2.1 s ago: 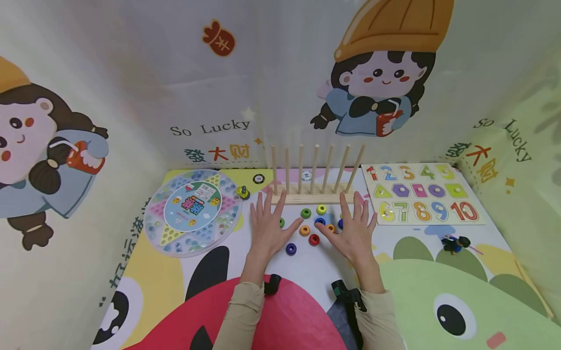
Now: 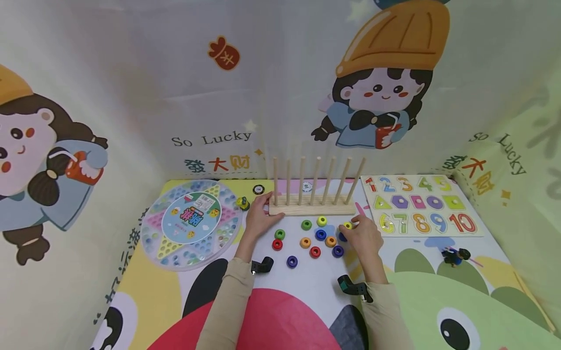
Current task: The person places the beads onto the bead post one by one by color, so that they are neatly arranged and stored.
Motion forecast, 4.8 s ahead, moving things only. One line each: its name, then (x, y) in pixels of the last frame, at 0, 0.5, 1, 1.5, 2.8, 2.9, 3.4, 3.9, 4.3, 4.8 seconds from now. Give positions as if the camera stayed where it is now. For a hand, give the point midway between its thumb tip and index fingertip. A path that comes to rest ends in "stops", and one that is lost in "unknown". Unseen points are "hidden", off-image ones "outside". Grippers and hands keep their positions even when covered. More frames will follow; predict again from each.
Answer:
yellow ring bead: (348, 226) (345, 218) (323, 189) (290, 159) (275, 203) stops
yellow ring bead: (322, 221) (322, 221) (322, 221) (322, 221) (322, 221) (322, 221) (322, 221) (322, 220) (322, 218) (317, 203)
right hand: (348, 227) (345, 219) (322, 189) (288, 161) (297, 170) (305, 176) (321, 211) (322, 221) (321, 219) (316, 205)

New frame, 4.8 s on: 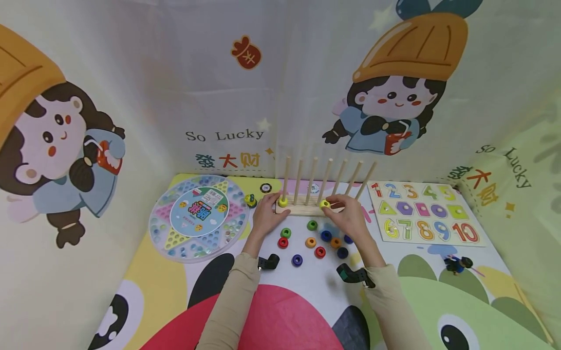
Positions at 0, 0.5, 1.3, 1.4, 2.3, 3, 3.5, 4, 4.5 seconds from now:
yellow ring bead: (324, 204) (311, 181) (292, 153) (290, 153) (284, 199) stops
blue ring bead: (348, 239) (348, 239) (348, 239) (348, 239) (348, 239) (348, 239) (350, 238) (350, 233) (337, 214)
right hand: (324, 206) (310, 182) (290, 152) (288, 153) (323, 177) (345, 219) (351, 240) (352, 235) (339, 217)

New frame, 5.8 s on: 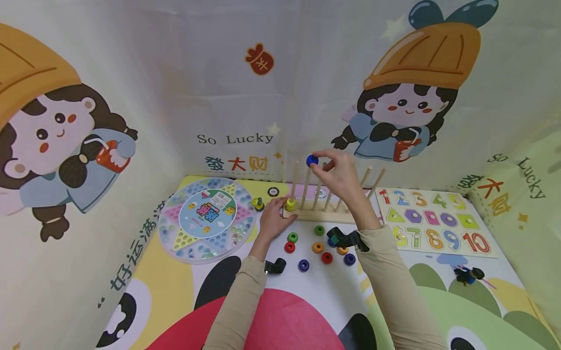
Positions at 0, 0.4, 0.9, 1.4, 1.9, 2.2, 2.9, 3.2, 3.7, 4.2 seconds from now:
blue ring bead: (312, 160) (302, 208) stops
blue ring bead: (331, 242) (331, 242) (331, 242) (331, 242) (332, 239) (330, 228) (321, 208) (318, 204) (316, 188) (314, 161)
right hand: (312, 161) (317, 165) (334, 209) (334, 237) (332, 240) (330, 229) (321, 210) (318, 204) (317, 189) (314, 162)

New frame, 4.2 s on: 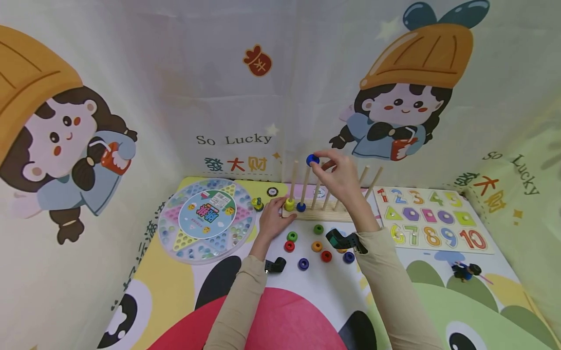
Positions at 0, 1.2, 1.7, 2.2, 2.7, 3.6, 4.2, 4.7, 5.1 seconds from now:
blue ring bead: (312, 160) (302, 203) stops
orange ring bead: (342, 247) (342, 247) (342, 247) (340, 243) (339, 221) (329, 183) (328, 168) (325, 160) (324, 160)
right hand: (312, 161) (343, 218) (341, 244) (339, 245) (337, 224) (329, 184) (330, 168) (326, 161) (325, 161)

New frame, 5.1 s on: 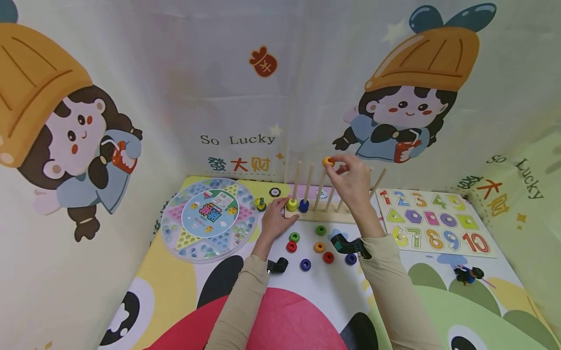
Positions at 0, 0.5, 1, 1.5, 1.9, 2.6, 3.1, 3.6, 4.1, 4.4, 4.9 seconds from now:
orange ring bead: (328, 161) (315, 209) stops
orange ring bead: (319, 247) (319, 247) (319, 247) (319, 247) (319, 246) (320, 240) (327, 208) (334, 180) (331, 165) (328, 163) (316, 205)
right hand: (329, 162) (336, 169) (337, 201) (323, 231) (319, 246) (318, 243) (325, 209) (335, 179) (333, 165) (329, 163) (329, 163)

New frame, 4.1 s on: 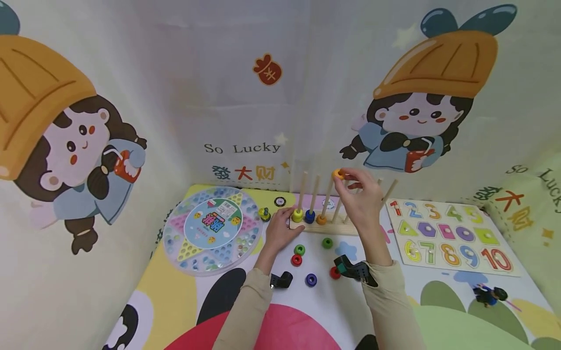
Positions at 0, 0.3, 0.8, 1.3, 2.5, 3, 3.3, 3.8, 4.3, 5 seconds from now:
orange ring bead: (338, 174) (334, 171) (322, 215) stops
dark purple ring bead: (359, 275) (359, 275) (359, 275) (359, 275) (361, 274) (360, 258) (361, 246) (343, 243) (343, 243) (345, 235)
right hand: (339, 175) (336, 172) (335, 172) (355, 215) (358, 275) (360, 262) (360, 248) (358, 233) (345, 237) (343, 236)

